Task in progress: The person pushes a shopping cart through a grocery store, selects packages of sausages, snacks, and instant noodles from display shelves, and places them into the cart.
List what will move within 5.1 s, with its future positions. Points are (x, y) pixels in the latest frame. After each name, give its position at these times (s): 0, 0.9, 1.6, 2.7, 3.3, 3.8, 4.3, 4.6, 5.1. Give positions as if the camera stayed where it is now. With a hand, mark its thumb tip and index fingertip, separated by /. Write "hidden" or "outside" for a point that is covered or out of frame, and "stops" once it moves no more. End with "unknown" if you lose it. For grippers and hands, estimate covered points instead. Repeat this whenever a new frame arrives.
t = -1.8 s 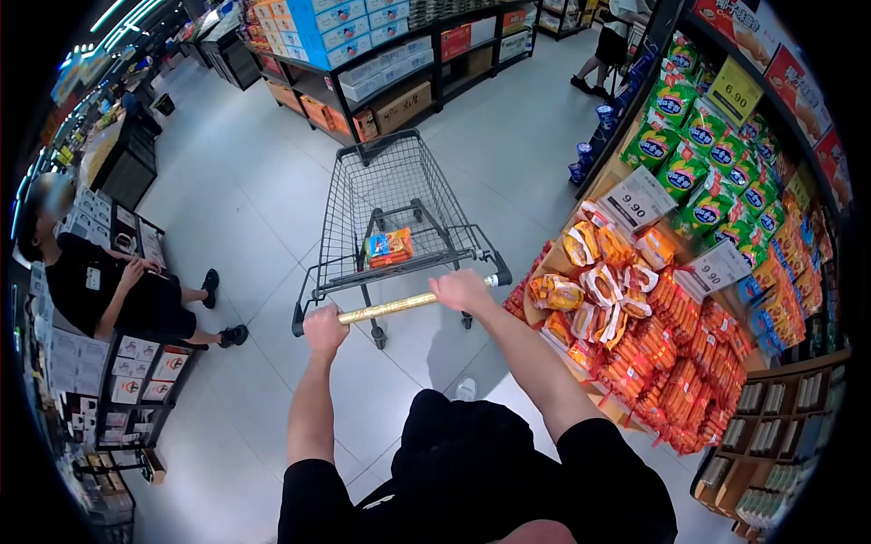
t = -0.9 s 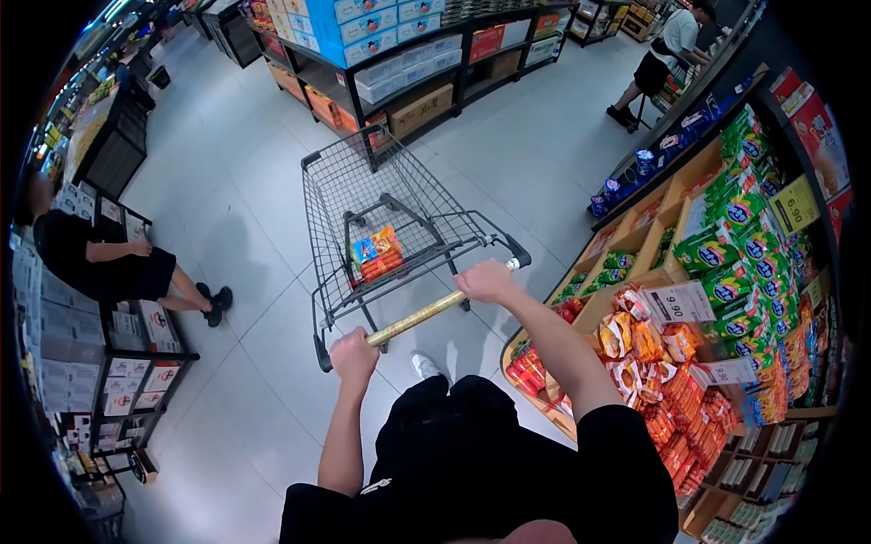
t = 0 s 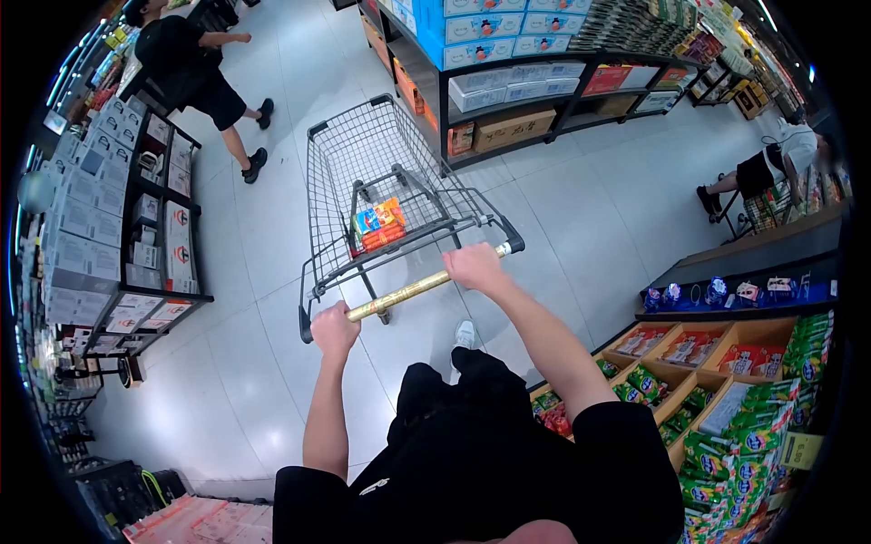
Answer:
wire shopping cart: (381, 200) (379, 156) (375, 132) (369, 111) stops
blue snack box: hidden outside outside outside outside (362, 83) (378, 78) (415, 61) (351, 77)
left hand: (350, 314)/(346, 315) (348, 228)/(337, 229) (351, 189)/(342, 189) outside (389, 10)/(370, 15) (307, 103)/(306, 109) (336, 96)/(308, 83) (378, 74)/(352, 62) (318, 70)/(302, 75)
right hand: (446, 256)/(462, 268) (428, 168)/(446, 183) (433, 144)/(436, 149) outside outside (410, 49)/(412, 51) (434, 68)/(439, 63) (461, 62)/(467, 53) (396, 79)/(397, 80)

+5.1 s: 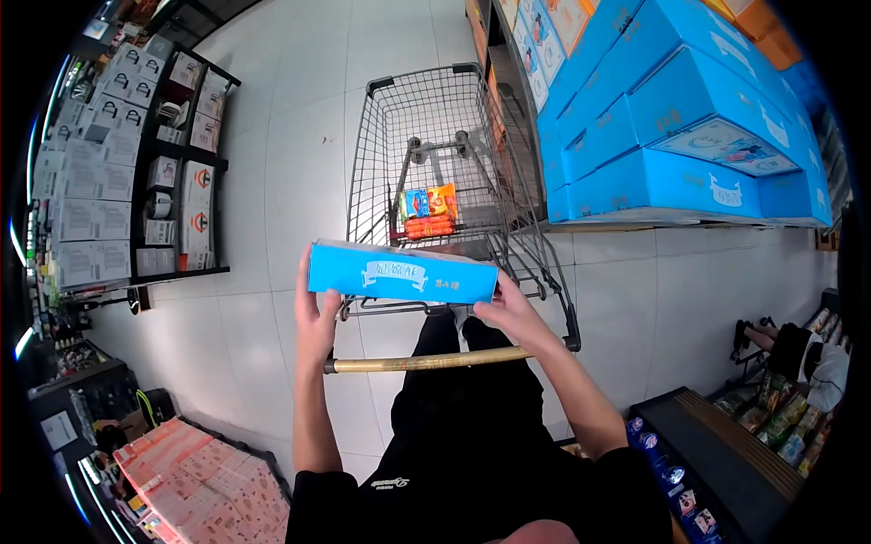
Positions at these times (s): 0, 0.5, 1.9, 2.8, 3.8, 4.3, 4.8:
blue snack box: (401, 273) (437, 192) (430, 170) (460, 175) (477, 177) (472, 189) (472, 189)
left hand: (339, 283)/(314, 246) (400, 182)/(385, 160) (402, 183)/(386, 180) (440, 165)/(430, 148) (466, 192)/(464, 189) (382, 251)/(376, 263) (374, 372)/(354, 363)
right hand: (475, 305)/(479, 268) (472, 207)/(486, 206) (463, 180)/(473, 172) (477, 219)/(481, 216) (484, 213)/(484, 217) (486, 331)/(487, 317) (519, 353)/(523, 344)

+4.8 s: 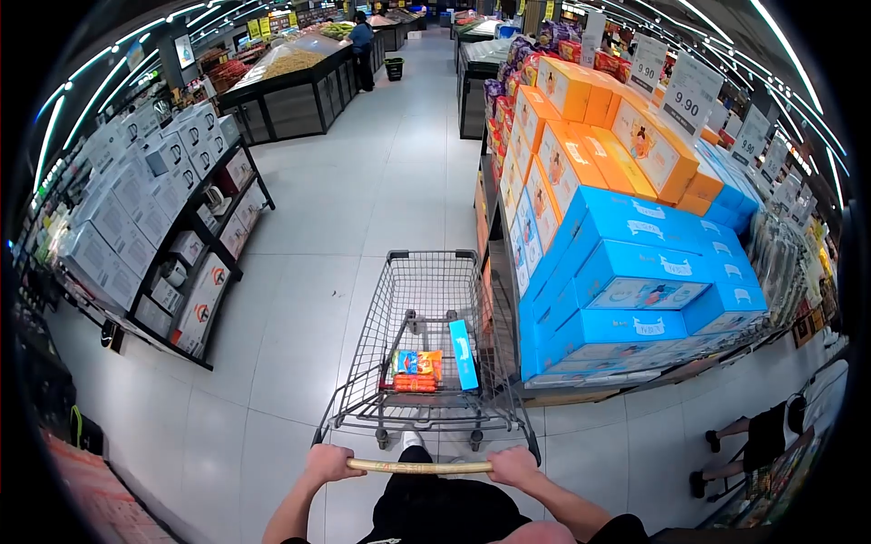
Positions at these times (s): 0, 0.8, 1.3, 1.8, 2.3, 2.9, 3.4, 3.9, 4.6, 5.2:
wire shopping cart: (429, 347) (395, 285) (388, 250) (392, 229) (406, 205) (416, 182) (421, 158) (424, 141) (432, 123) (440, 114)
left hand: (365, 475)/(346, 466) (321, 358)/(315, 357) (311, 296)/(306, 297) (315, 263)/(312, 263) (334, 228)/(332, 227) (354, 196)/(352, 196) (368, 165)/(366, 164) (376, 144)/(374, 143) (387, 123)/(386, 122) (391, 109)/(390, 108)
right hand: (492, 471)/(496, 466) (441, 371)/(446, 364) (417, 310)/(424, 307) (419, 276)/(419, 276) (431, 234)/(432, 236) (443, 201)/(444, 203) (446, 170)/(446, 172) (444, 149)/(444, 152) (446, 127)/(447, 129) (440, 118)/(441, 120)

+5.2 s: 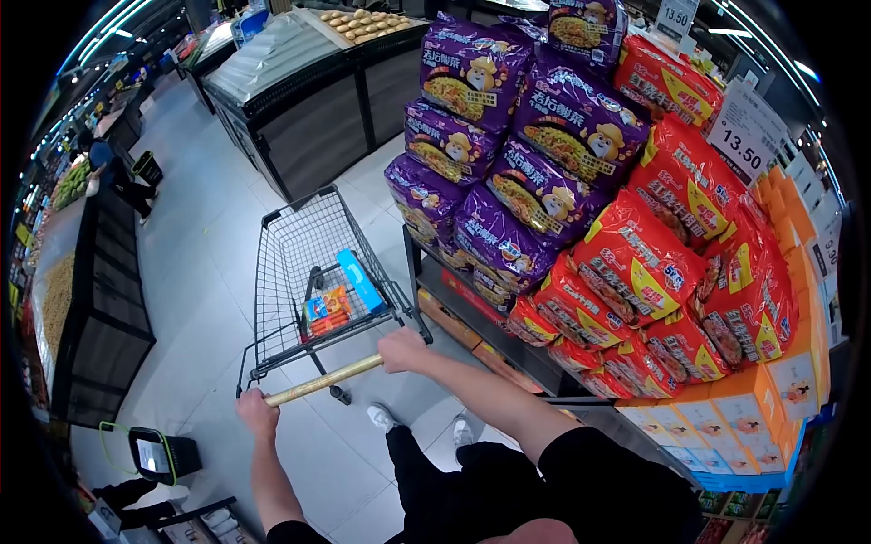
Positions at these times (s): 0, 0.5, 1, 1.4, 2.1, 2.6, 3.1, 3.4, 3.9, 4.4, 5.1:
wire shopping cart: (320, 288) (313, 247) (323, 226) (333, 228) (327, 233) stops
red instant noodle multipack: (636, 260) (636, 260) (636, 260) (636, 260) (651, 233) (501, 291) (444, 338) (447, 346) (404, 321) (280, 255) (321, 207)
left hand: (265, 398)/(263, 400) (220, 323)/(218, 313) (321, 279)/(319, 267) (333, 287)/(320, 297) (386, 247)/(397, 241) (454, 255)/(487, 279) (418, 251)/(443, 265) (420, 261)/(460, 266) (376, 239)/(409, 241) (271, 201)/(293, 197) (301, 187)/(308, 194)
right hand: (394, 361)/(395, 358) (318, 330)/(323, 322) (316, 287)/(317, 273) (619, 240)/(622, 225) (697, 222)/(694, 216) (557, 251)/(568, 231) (529, 296)/(511, 283) (536, 318)/(503, 307) (472, 290)/(450, 285) (337, 220)/(323, 233) (348, 195)/(341, 202)

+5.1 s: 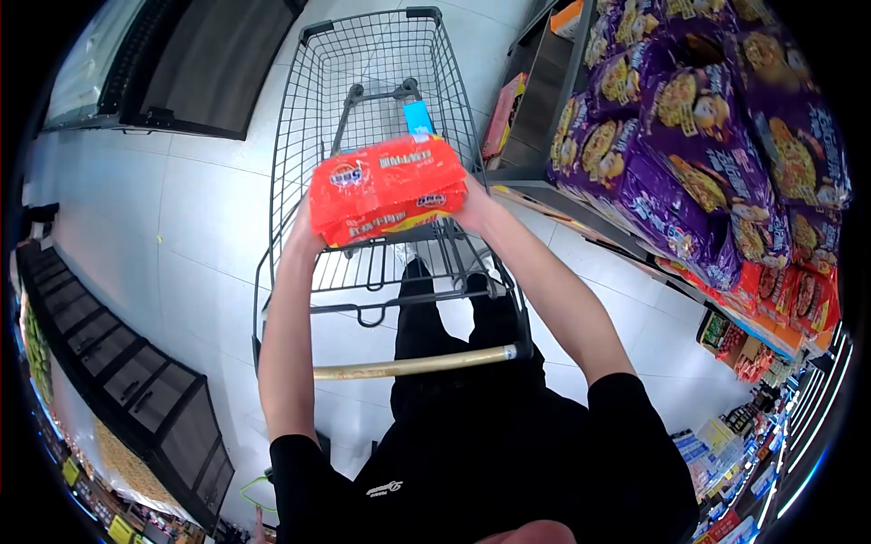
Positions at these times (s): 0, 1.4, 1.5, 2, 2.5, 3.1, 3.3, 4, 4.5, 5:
wire shopping cart: (378, 170) (378, 170) (378, 170) (378, 170) (371, 166) (377, 117) (378, 95) (407, 43) (428, 18) (441, 10)
red instant noodle multipack: (388, 189) (364, 124) (364, 122) (421, 25) stops
left hand: (326, 177)/(341, 175) (328, 121)/(335, 123) (324, 123)/(332, 127) (300, 213)/(304, 214) (350, 359)/(339, 360) (313, 285)/(304, 293) (295, 233)/(286, 245) (313, 96)/(298, 112) (347, 35)/(325, 50) (365, 20)/(355, 26)
right hand: (438, 155)/(418, 163) (393, 125)/(389, 127) (398, 125)/(392, 128) (407, 272)/(413, 271) (454, 352)/(467, 350) (450, 289)/(459, 295) (442, 245)/(448, 255) (464, 120)/(467, 137) (489, 62)/(488, 79) (473, 47)/(483, 33)

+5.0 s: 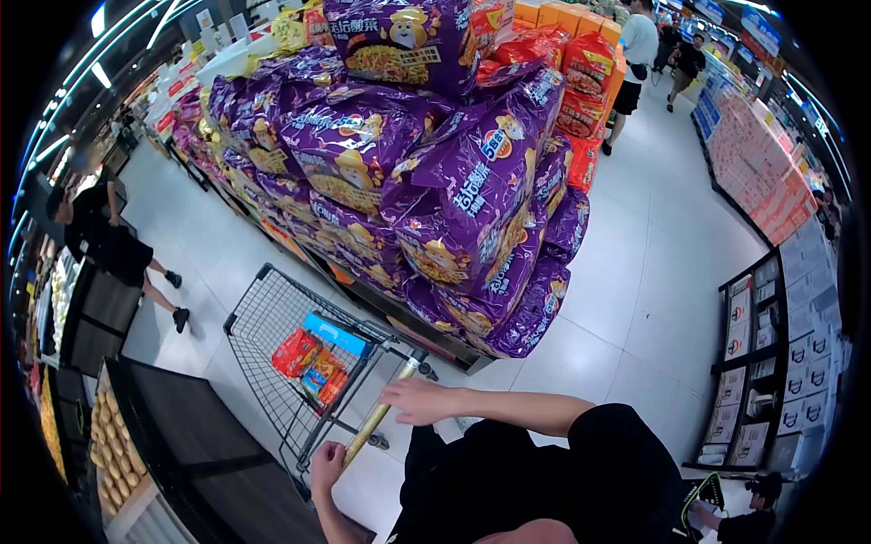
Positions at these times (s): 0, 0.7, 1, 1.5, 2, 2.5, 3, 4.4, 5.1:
purple instant noodle multipack: (470, 190) (471, 191) (473, 193) (471, 193) (431, 258) (362, 285) (263, 314) (333, 412) (283, 344)
left hand: (339, 446)/(339, 450) (421, 306)/(383, 240) (457, 312)/(406, 240) (482, 302)/(401, 230) (344, 329)/(370, 279) (282, 326)/(335, 303) (248, 389)/(268, 353) (310, 449)/(307, 439) (264, 368)/(265, 364)
right hand: (398, 417)/(385, 404) (534, 171)/(541, 157) (532, 175)/(537, 160) (534, 181)/(544, 160) (521, 330)/(561, 229) (384, 430)/(387, 282) (268, 333)/(290, 265) (374, 403)/(350, 367) (294, 310)/(291, 320)

